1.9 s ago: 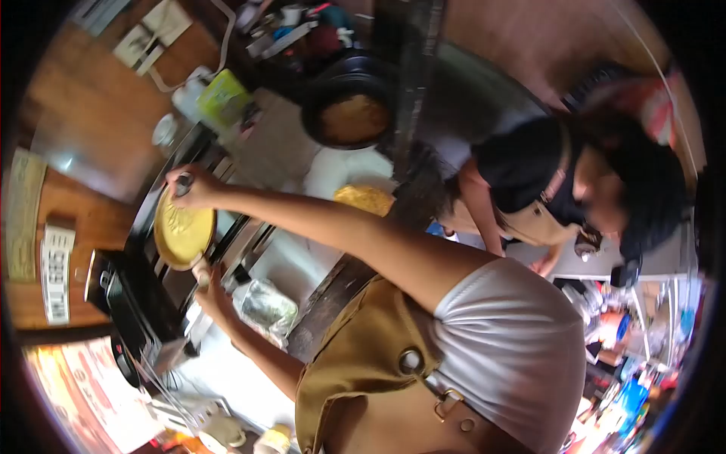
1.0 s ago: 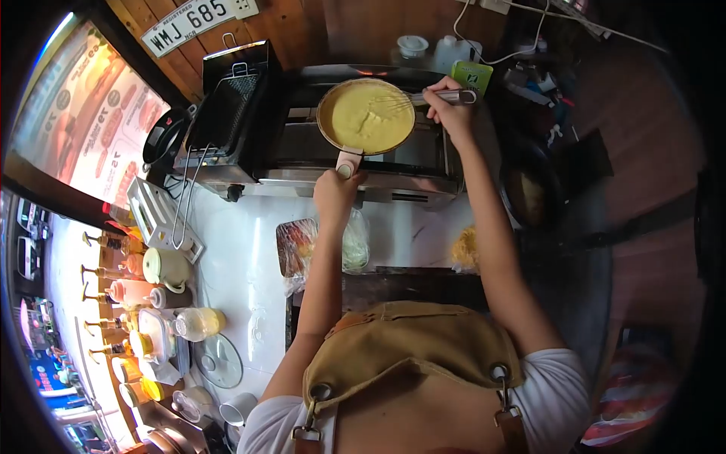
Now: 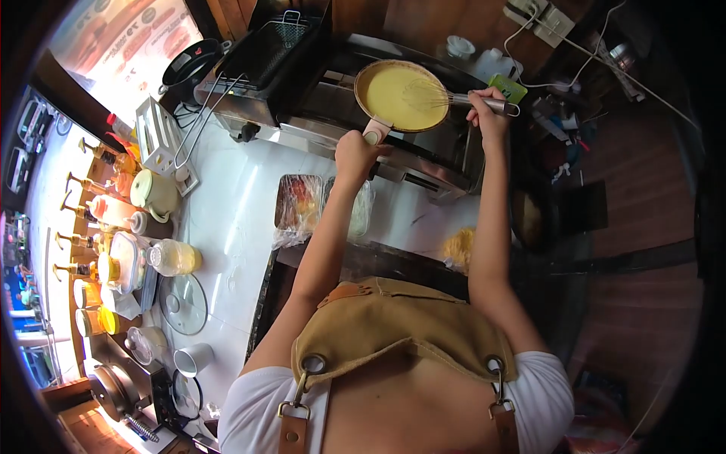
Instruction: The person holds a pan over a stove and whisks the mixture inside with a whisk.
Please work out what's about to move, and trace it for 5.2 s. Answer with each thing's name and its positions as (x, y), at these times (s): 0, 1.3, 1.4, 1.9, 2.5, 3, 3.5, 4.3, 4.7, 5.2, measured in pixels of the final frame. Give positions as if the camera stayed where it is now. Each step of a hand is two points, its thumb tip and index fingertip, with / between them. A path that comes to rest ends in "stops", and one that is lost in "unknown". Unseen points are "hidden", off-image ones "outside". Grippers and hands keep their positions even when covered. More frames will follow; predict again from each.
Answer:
metal wire whisk: (456, 99) (451, 110) (462, 107) (442, 105) (425, 88) (428, 88) (424, 97) (432, 87) (437, 110) (432, 109)
pan of yellow mixture with pink handle: (400, 96) (403, 95) (404, 94) (402, 94) (402, 93) (401, 93) (398, 93) (400, 91) (413, 93) (415, 89)
left hand: (389, 151)/(365, 150) (392, 145)/(359, 137) (392, 146)/(359, 137) (391, 144)/(358, 134) (394, 145)/(360, 135) (393, 145)/(359, 134) (391, 144)/(358, 134) (390, 147)/(356, 139) (384, 138)/(358, 138) (383, 133)/(358, 131)
right hand: (470, 91)/(474, 96) (466, 106)/(468, 108) (474, 101)/(477, 104) (456, 102)/(460, 103) (425, 86)/(431, 86) (435, 89)/(439, 91) (436, 87)/(441, 92) (432, 84)/(437, 85) (415, 107)/(429, 109) (414, 106)/(425, 108)

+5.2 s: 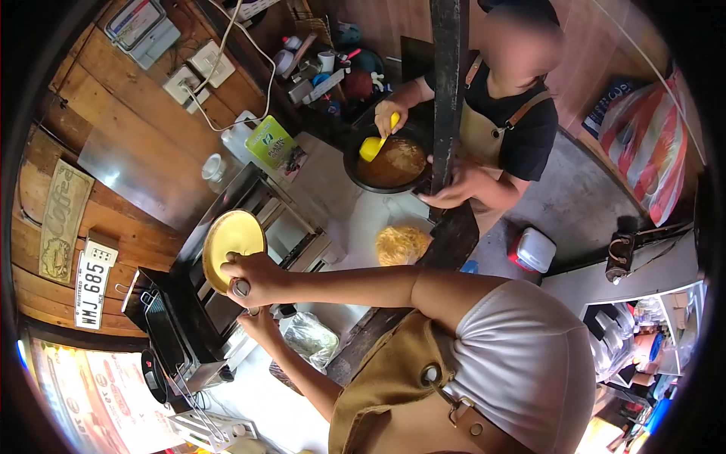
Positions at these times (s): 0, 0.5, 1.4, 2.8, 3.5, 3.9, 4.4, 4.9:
metal wire whisk: (238, 275) (237, 277) (241, 280) (226, 287) (223, 288) (229, 290) (224, 280) (220, 289)
pan of yellow mixture with pink handle: (235, 251) (233, 251) (233, 251) (222, 268) (222, 267) (222, 266) (220, 270) (218, 273)
right hand: (231, 291)/(236, 280) (232, 295)/(231, 282) (235, 301)/(234, 285) (222, 281)/(228, 280) (222, 285)/(227, 285) (230, 291)/(232, 291) (222, 277)/(225, 274) (217, 283)/(219, 282)

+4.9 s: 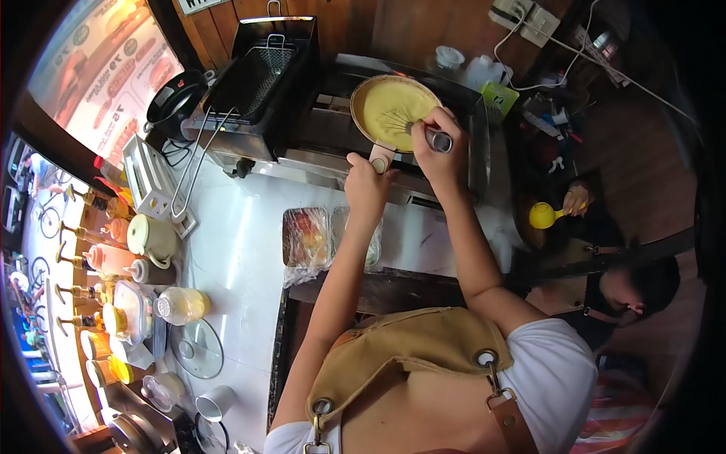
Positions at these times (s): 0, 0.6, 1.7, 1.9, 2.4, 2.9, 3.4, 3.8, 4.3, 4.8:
metal wire whisk: (415, 129) (407, 118) (411, 106) (413, 119) (427, 121) (453, 116) (457, 105) (444, 96) (457, 97) (443, 103)
right hand: (420, 123)/(427, 126) (412, 114)/(417, 116) (416, 98)/(421, 102) (421, 110)/(427, 114) (439, 110)/(443, 113) (469, 103)/(466, 108) (462, 85)/(469, 92) (439, 86)/(444, 87) (473, 86)/(470, 91) (453, 88)/(454, 95)

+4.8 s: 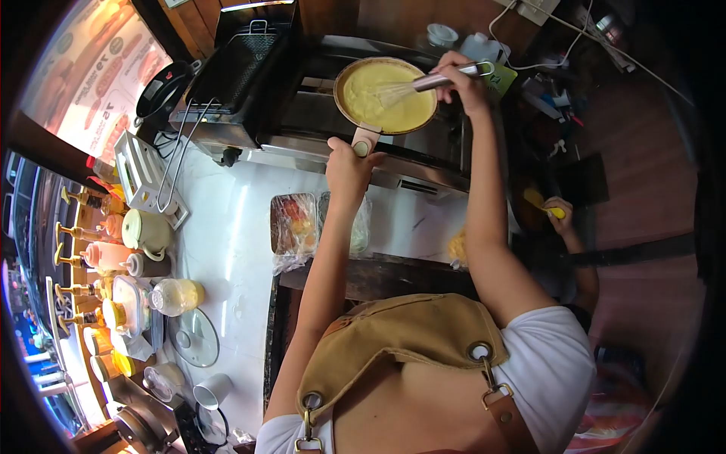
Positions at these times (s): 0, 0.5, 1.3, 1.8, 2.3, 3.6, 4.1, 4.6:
metal wire whisk: (429, 82) (438, 87) (420, 92) (428, 94) (438, 123) (412, 108) (428, 108) (410, 124)
right hand: (439, 66)/(440, 73) (460, 64)/(457, 73) (430, 82)/(432, 89) (433, 89)/(440, 94) (440, 116)/(449, 119) (418, 108)/(426, 112) (432, 105)/(439, 108) (416, 122)/(426, 125)

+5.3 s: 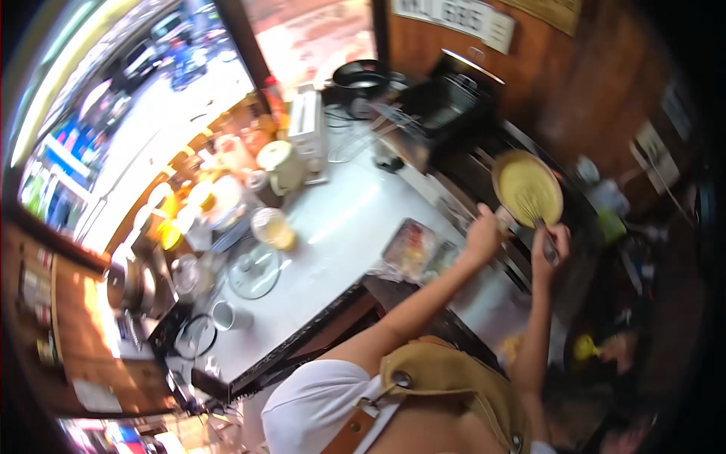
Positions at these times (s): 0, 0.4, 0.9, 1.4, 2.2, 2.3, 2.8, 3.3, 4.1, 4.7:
metal wire whisk: (540, 227) (537, 217) (545, 219) (547, 214) (553, 229) (551, 230) (549, 229) (558, 225) (568, 221) (569, 205)
pan of yellow mixture with pink handle: (528, 190) (526, 189) (528, 191) (530, 191) (535, 197) (536, 198) (539, 200) (534, 197) stops
right hand: (543, 227)/(547, 229) (543, 220)/(547, 222) (549, 222)/(551, 225) (551, 220)/(553, 220) (549, 229)/(552, 230) (548, 231)/(552, 234) (538, 232)/(547, 235) (557, 222)/(561, 225) (570, 222)/(571, 224) (576, 204)/(577, 207)

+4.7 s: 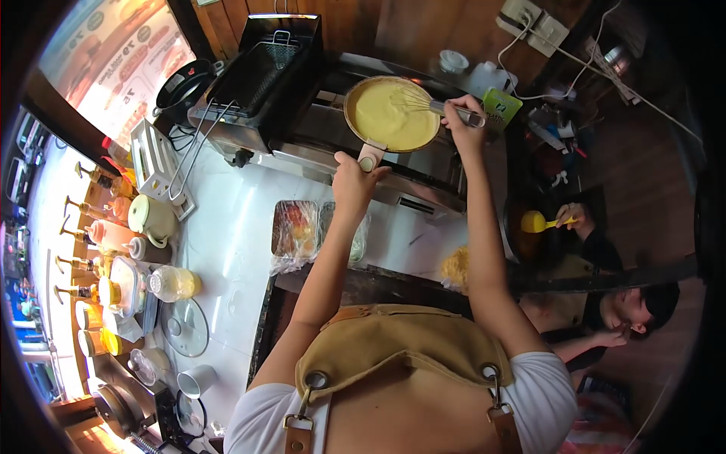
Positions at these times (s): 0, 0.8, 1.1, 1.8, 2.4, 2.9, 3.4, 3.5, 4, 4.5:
metal wire whisk: (438, 108) (422, 99) (421, 110) (457, 97) (424, 79) (453, 114) (447, 98) (434, 101) (459, 116) (454, 110)
right hand: (446, 103)/(448, 105) (426, 102)/(429, 97) (435, 106)/(431, 103) (468, 75)/(467, 81) (411, 53)/(418, 53) (473, 101)/(470, 106) (459, 87)/(455, 90) (443, 93)/(440, 94) (474, 103)/(470, 108) (467, 102)/(464, 106)

